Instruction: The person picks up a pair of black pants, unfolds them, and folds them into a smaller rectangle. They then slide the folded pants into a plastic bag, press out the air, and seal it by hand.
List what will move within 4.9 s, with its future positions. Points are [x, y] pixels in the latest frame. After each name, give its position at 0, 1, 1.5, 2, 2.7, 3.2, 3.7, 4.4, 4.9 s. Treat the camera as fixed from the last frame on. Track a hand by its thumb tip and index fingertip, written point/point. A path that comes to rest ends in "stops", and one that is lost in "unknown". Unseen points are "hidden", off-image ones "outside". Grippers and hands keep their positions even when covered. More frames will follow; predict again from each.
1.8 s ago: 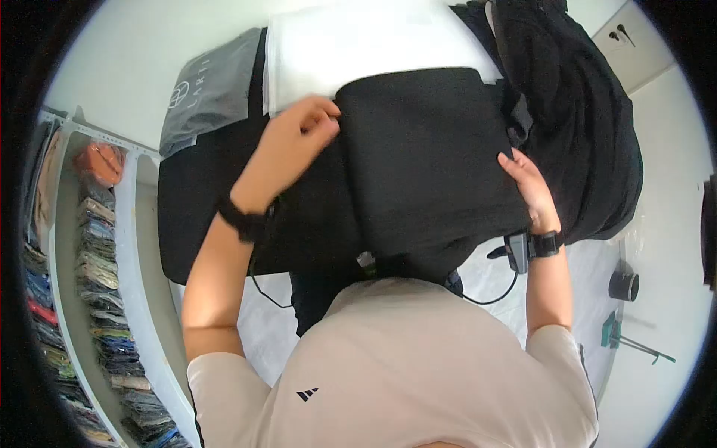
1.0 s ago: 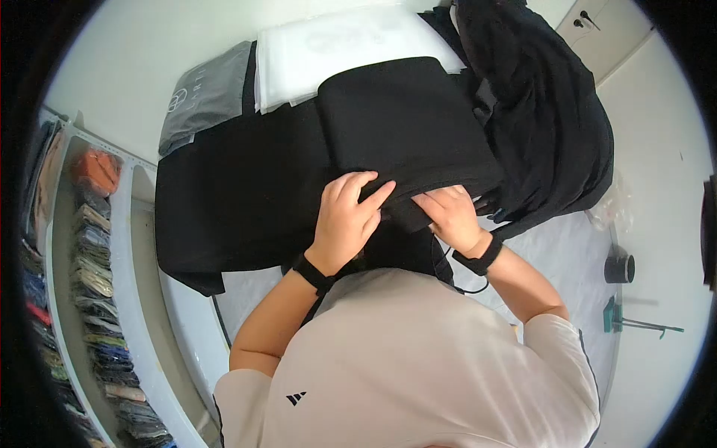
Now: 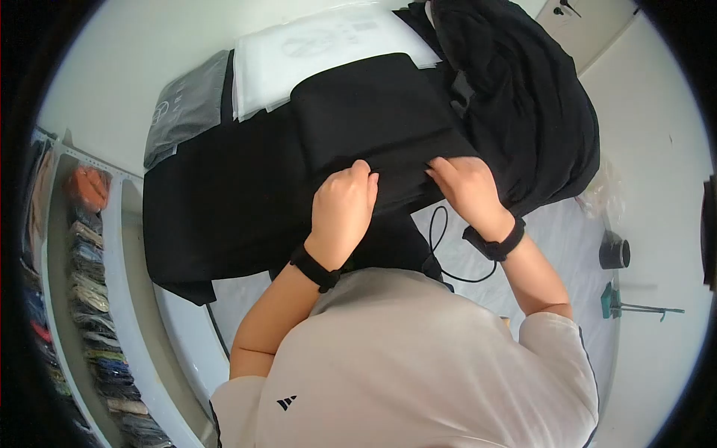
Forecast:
folded black pants: [379, 129] [382, 123] [378, 124] [378, 123] [371, 125] [375, 131] [375, 125] [395, 126] [509, 139]
left hand: [373, 179]/[365, 177] [356, 153]/[359, 134] [392, 221]/[404, 200] [383, 200]/[387, 178] [377, 206]/[384, 186] [357, 210]/[389, 187] [359, 221]/[387, 194] [253, 106]/[259, 88] [244, 94]/[247, 95]
right hand: [432, 178]/[438, 170] [393, 168]/[390, 157] [395, 163]/[387, 146] [445, 202]/[430, 194] [447, 174]/[430, 163] [469, 190]/[448, 183] [420, 107]/[419, 122] [463, 127]/[433, 133] [551, 182]/[534, 162]

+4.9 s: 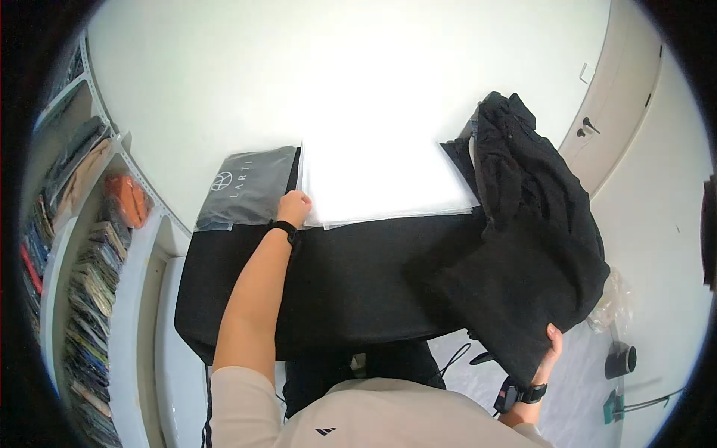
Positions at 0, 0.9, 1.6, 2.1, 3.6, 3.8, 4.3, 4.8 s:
folded black pants: [521, 291] [555, 295] [377, 280] [376, 281] [371, 279] [376, 284] [405, 289] [426, 304]
left hand: [305, 203]/[307, 204] [336, 301]/[337, 267] [332, 284]/[337, 280] [348, 330]/[316, 282] [323, 296]/[325, 268] [346, 302]/[343, 253] [422, 326]/[416, 275] [390, 308]/[396, 292]
right hand: [550, 327]/[539, 309] [587, 335]/[575, 313] [424, 270]/[415, 268] [420, 298]/[418, 274] [414, 292]/[401, 285] [411, 297]/[402, 279] [438, 287]/[416, 285] [445, 311]/[431, 308]

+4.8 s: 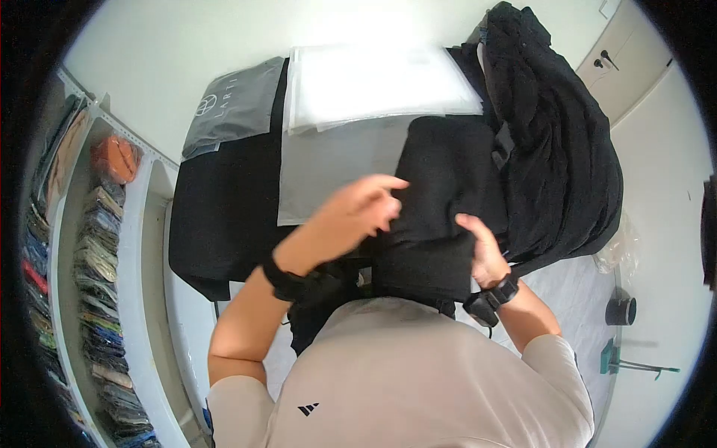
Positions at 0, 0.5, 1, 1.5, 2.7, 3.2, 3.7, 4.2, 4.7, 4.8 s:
folded black pants: [437, 207] [474, 220] [510, 233] [501, 234] [437, 224] [410, 173] [394, 151] [390, 160] stops
translucent plastic zip bag: [364, 166] [371, 162] [372, 157] [376, 159] [372, 140] [372, 117] [380, 132] [392, 152] [392, 162] [394, 161]
left hand: [394, 207]/[402, 189] [334, 217]/[331, 201] [355, 214]/[349, 205] [359, 203]/[370, 193] [356, 145]/[401, 110] [429, 199]/[479, 175] [390, 214]/[431, 189] [392, 241]/[406, 225] [389, 274]/[392, 265] [396, 291]/[407, 279]

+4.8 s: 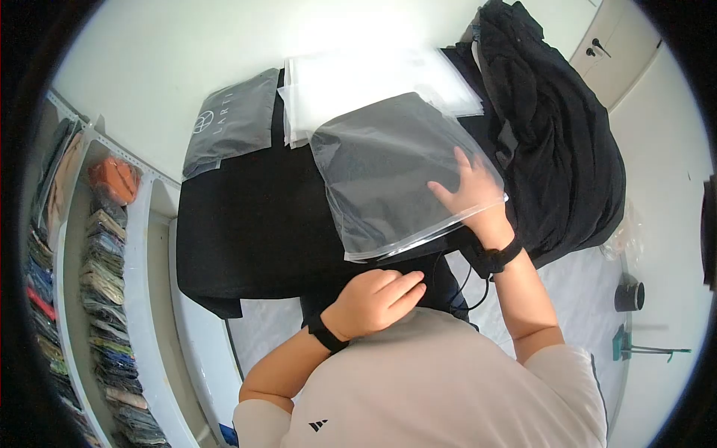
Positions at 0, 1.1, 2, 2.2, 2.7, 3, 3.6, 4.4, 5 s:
folded black pants: [398, 171] [386, 166] [393, 163] [390, 166] [403, 172] [401, 177] [401, 165] stops
translucent plastic zip bag: [400, 168] [387, 167] [397, 161] [394, 166] [402, 166] [399, 177] [394, 172] [397, 180] [395, 184]
left hand: [413, 299]/[423, 286] [353, 290]/[360, 265] [394, 270]/[402, 245] [392, 271]/[400, 246] [387, 278]/[398, 255] [365, 281]/[359, 267] [376, 274]/[372, 268] [323, 154]/[318, 181] [317, 166]/[323, 183]
right hand: [439, 182]/[464, 145] [374, 225]/[366, 188] [447, 152]/[443, 153] [442, 166]/[433, 170] [438, 195]/[429, 193] [442, 204]/[434, 205] [445, 173]/[431, 167] [456, 128]/[435, 138] [442, 153]/[425, 164]

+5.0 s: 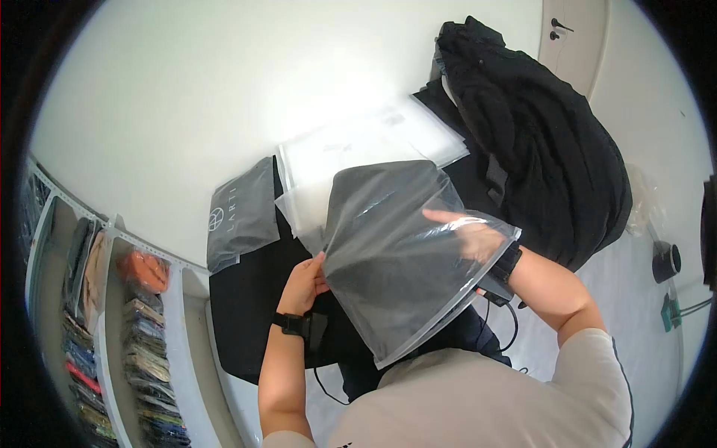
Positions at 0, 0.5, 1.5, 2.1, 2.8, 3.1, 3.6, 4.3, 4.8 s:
folded black pants: [398, 235] [396, 230] [410, 208] [413, 199] [361, 199] [363, 207] [353, 211] [353, 238] [360, 226]
translucent plastic zip bag: [398, 249] [399, 243] [422, 234] [417, 214] [383, 203] [387, 215] [376, 232] [374, 247] [381, 246]
left hand: [322, 252]/[332, 264] [394, 326]/[392, 343] [343, 165]/[339, 169] [423, 295]/[395, 261] [422, 312]/[443, 279] [362, 331]/[380, 312] [341, 344]/[333, 321] [341, 339]/[344, 355] [339, 354]/[334, 365]
right hand: [426, 217]/[416, 229] [429, 203]/[415, 209] [444, 210]/[456, 217] [437, 213]/[428, 219] [379, 194]/[387, 201] [370, 204]/[377, 207] [349, 227]/[358, 231] [477, 241]/[482, 235] [488, 268]/[489, 277]

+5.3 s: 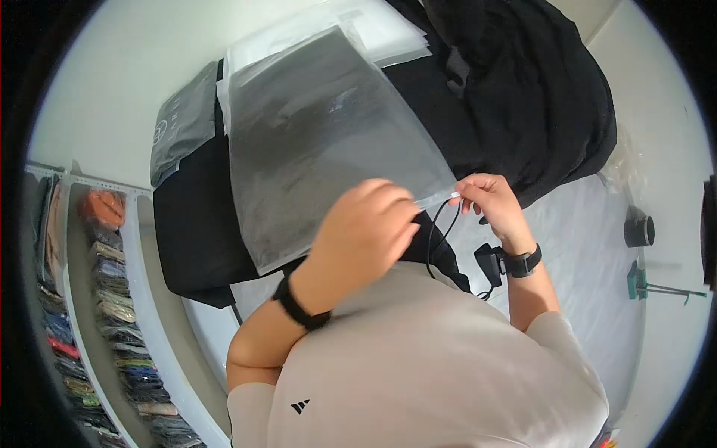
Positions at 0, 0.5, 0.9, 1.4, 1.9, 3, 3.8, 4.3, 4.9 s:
folded black pants: [308, 106] [339, 100] [337, 104] [258, 98] stops
translucent plastic zip bag: [325, 146] [329, 142] [332, 142] [326, 137] [317, 132] [311, 134] [293, 131] [295, 130] hidden
left hand: [411, 228]/[412, 213] [450, 206]/[449, 204] [370, 226]/[366, 225] [219, 228]/[214, 192] [261, 203]/[268, 174] [221, 183]/[243, 210] [220, 177]/[241, 208] [280, 160]/[261, 119] unknown
right hand: [459, 185]/[453, 195] [458, 190]/[460, 206] [466, 181]/[474, 199] [457, 142]/[446, 106] [416, 137]/[391, 126] [418, 105]/[419, 120] [380, 84]/[381, 62] [317, 142]/[308, 112] unknown

